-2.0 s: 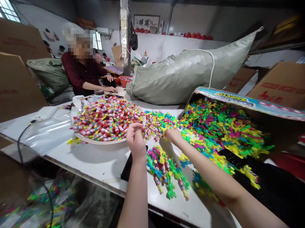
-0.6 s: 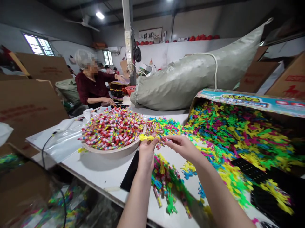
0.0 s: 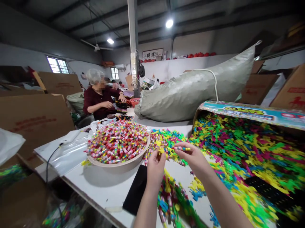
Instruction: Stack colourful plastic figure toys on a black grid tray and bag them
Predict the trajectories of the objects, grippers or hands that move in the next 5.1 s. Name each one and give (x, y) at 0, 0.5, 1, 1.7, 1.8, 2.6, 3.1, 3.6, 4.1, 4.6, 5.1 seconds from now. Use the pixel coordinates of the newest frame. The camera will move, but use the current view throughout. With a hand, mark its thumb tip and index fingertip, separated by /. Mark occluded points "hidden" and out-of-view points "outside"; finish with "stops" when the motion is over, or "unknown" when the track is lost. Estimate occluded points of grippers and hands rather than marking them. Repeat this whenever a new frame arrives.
yellow plastic figure toy with candy tube: (168, 149) (177, 151) (177, 152) (176, 152) (176, 152) (177, 150) (177, 155) (176, 156) (175, 156) (174, 156) hidden
left hand: (165, 152)/(164, 147) (172, 155)/(171, 152) (170, 157)/(171, 152) (171, 158)/(172, 156) (171, 157)/(172, 157) (166, 160)/(167, 166) (170, 158)/(169, 167) (170, 157)/(170, 166) (170, 158)/(169, 167) (170, 158)/(170, 166) (162, 151)/(162, 147)
right hand: (174, 149)/(174, 147) (183, 144)/(181, 145) (183, 145)/(182, 147) (180, 150)/(180, 148) (180, 150)/(181, 147) (189, 145)/(192, 143) (181, 147)/(183, 148) (181, 148)/(182, 149) (177, 150)/(180, 149) (174, 151)/(178, 150) (187, 157)/(190, 157)

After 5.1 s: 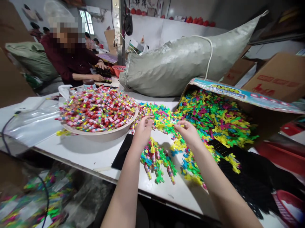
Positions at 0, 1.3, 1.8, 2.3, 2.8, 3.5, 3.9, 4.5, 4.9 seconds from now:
yellow plastic figure toy with candy tube: hidden hidden hidden (164, 113) (160, 118) (170, 119) (170, 119) (167, 121) (164, 122)
left hand: (152, 120)/(152, 117) (133, 117)/(135, 114) (132, 117)/(135, 114) (141, 118)/(138, 113) (150, 120)/(154, 116) (161, 127)/(161, 125) (160, 127)/(161, 125) (159, 127)/(160, 119) (157, 129)/(156, 120)
right hand: (174, 125)/(176, 125) (152, 127)/(155, 126) (156, 123)/(158, 122) (165, 111)/(164, 112) (168, 111)/(162, 115) (178, 110)/(177, 112) (178, 110)/(177, 113) (178, 110)/(177, 115) (173, 113)/(176, 117)

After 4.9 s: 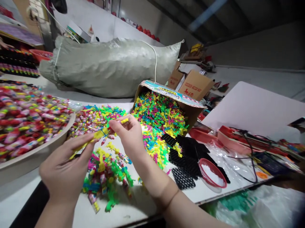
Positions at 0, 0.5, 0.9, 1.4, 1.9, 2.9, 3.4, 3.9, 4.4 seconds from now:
yellow plastic figure toy with candy tube: (104, 132) (108, 130) (123, 140) hidden hidden hidden hidden hidden hidden
green plastic figure toy with candy tube: hidden hidden hidden hidden hidden (102, 132) (87, 137) (84, 135) (83, 137)
left hand: (96, 142)/(92, 131) (98, 140)/(98, 136) (49, 138)/(66, 121) (32, 140)/(56, 123) outside/(30, 136) (96, 150)/(91, 136) (77, 137)/(81, 134) (79, 138)/(81, 134) (78, 140)/(79, 135)
right hand: (112, 119)/(120, 122) (112, 120)/(118, 122) (115, 135)/(120, 136) (110, 135)/(109, 134) (96, 129)/(95, 128) (100, 122)/(106, 128) (109, 120)/(111, 130) (103, 128)/(107, 125) (100, 130)/(104, 127)

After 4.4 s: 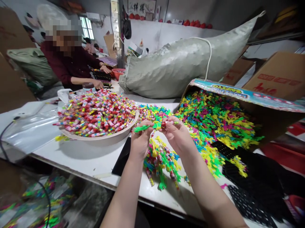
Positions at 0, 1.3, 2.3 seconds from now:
green plastic figure toy with candy tube: (155, 127) (170, 140) hidden
left hand: (153, 128)/(150, 125) (161, 145)/(156, 128) unknown
right hand: (167, 123)/(168, 122) (180, 142)/(184, 139) unknown

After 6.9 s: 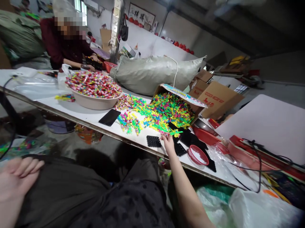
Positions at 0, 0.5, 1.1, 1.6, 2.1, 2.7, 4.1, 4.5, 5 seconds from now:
right hand: (162, 135)/(164, 133) (159, 135)/(160, 134) (159, 135)/(160, 136) (165, 134)/(166, 134) (159, 135)/(160, 136) (158, 137)/(157, 136) (158, 135)/(157, 134) (158, 134)/(156, 133) (148, 129)/(146, 126)

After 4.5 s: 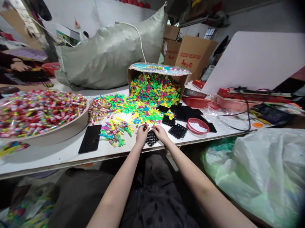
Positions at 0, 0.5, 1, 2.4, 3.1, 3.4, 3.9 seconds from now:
right hand: (153, 129)/(152, 128) (141, 132)/(136, 131) (133, 121)/(131, 116) (153, 129)/(152, 129) stops

